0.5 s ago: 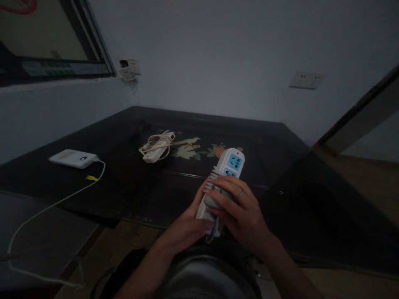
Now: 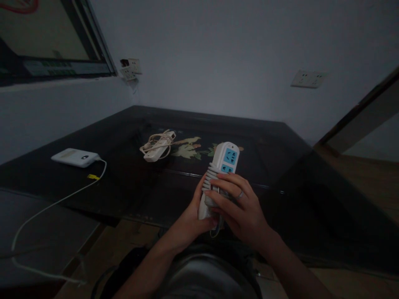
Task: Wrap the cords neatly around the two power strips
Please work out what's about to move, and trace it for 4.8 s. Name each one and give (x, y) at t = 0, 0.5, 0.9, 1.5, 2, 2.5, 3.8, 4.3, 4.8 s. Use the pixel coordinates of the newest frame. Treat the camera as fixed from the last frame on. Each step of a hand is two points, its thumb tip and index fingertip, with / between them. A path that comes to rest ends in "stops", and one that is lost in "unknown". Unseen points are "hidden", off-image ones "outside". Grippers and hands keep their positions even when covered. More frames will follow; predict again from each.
white power strip with blue sockets and gray cord: (218, 184) (225, 198) (229, 211) (225, 197) (223, 196) (222, 198) (213, 198) (215, 194) (220, 196)
left hand: (221, 221)/(206, 176) (214, 228)/(215, 189) (211, 211)/(221, 208) (209, 197)/(207, 189) (207, 195)/(201, 192) (207, 196)/(202, 192) (202, 195)/(201, 176) (204, 188)/(203, 175) (218, 207)/(204, 172)
right hand: (217, 203)/(207, 196) (207, 219)/(200, 203) (215, 228)/(202, 200) (209, 206)/(209, 184) (208, 200)/(213, 181) (209, 196)/(210, 181) (217, 214)/(216, 184) (222, 195)/(218, 176) (227, 191)/(223, 173)

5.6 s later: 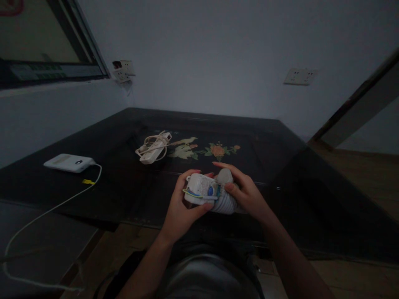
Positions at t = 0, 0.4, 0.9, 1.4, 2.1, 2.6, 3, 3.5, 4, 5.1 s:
white power strip with blue sockets and gray cord: (216, 195) (215, 195) (211, 187) (224, 172) (263, 155) (262, 155) (264, 156) (265, 157) hidden (265, 157)
left hand: (214, 204)/(199, 174) (202, 190)/(191, 171) (193, 177)/(190, 171) (210, 161)/(198, 145) (211, 164)/(214, 157) (212, 165)/(216, 159) stops
right hand: (222, 184)/(214, 166) (221, 189)/(217, 159) (219, 216)/(226, 168) (228, 193)/(237, 160) (259, 162)/(274, 149) (259, 162)/(273, 152) (257, 162)/(274, 151) (262, 163)/(273, 152) unknown

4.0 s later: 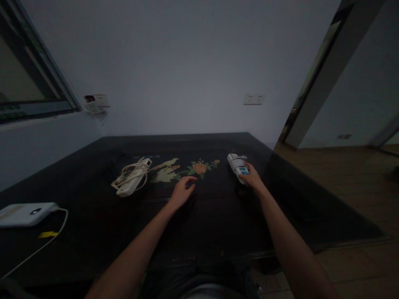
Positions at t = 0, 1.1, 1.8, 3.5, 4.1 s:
cream power strip with beige cord: (132, 177) (132, 177) (132, 177) hidden (147, 173)

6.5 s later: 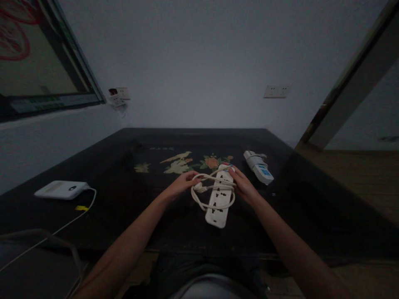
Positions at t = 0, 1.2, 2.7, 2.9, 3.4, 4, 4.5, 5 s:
left hand: (203, 181)/(203, 179) (203, 182)/(202, 178) (195, 189)/(201, 180) (194, 190)/(201, 180) (194, 190)/(200, 181) (198, 191)/(202, 182) stops
right hand: (228, 168)/(224, 165) (230, 167)/(227, 165) (198, 188)/(197, 186) (197, 188)/(198, 187) (200, 191)/(201, 186) (233, 165)/(233, 162) (240, 160)/(236, 162) (240, 160)/(235, 163)

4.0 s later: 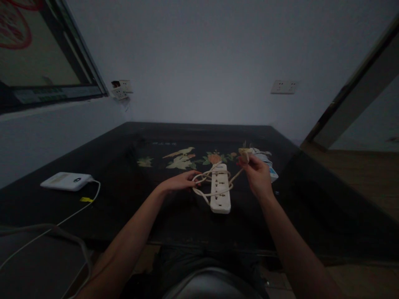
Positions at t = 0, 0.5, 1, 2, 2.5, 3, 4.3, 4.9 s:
cream power strip with beige cord: (219, 189) (220, 188) (219, 188) (219, 187) (220, 186) (220, 183) (214, 201) (216, 200)
left hand: (201, 187)/(205, 177) (201, 187)/(205, 178) (200, 188)/(204, 179) (196, 188)/(202, 169) (228, 215)/(231, 189) (215, 201)/(225, 183) (196, 177)/(198, 179) (203, 174)/(206, 172)
right hand: (238, 161)/(238, 158) (246, 157)/(241, 159) (246, 156)/(240, 160) (239, 168)/(236, 169) (241, 166)/(237, 168) (244, 161)/(241, 164) (228, 173)/(230, 175) (236, 168)/(231, 165)

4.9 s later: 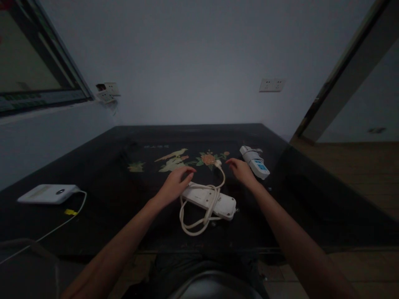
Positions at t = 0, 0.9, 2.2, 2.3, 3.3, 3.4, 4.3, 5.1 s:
cream power strip with beige cord: (208, 202) (204, 190) (200, 188) (200, 188) (201, 188) (200, 188) (195, 186) (196, 188)
left hand: (194, 176)/(198, 174) (195, 179)/(196, 182) (196, 181)/(195, 179) (196, 182)/(195, 179) (197, 184)/(198, 178) (198, 184)/(199, 178) (200, 187)/(200, 180) (202, 189)/(199, 185)
right hand: (228, 167)/(223, 165) (223, 169)/(222, 168) (233, 165)/(235, 160) (234, 162)/(235, 159) (226, 167)/(223, 162) (218, 175)/(217, 168) (208, 191)/(203, 179) (207, 195)/(204, 181)

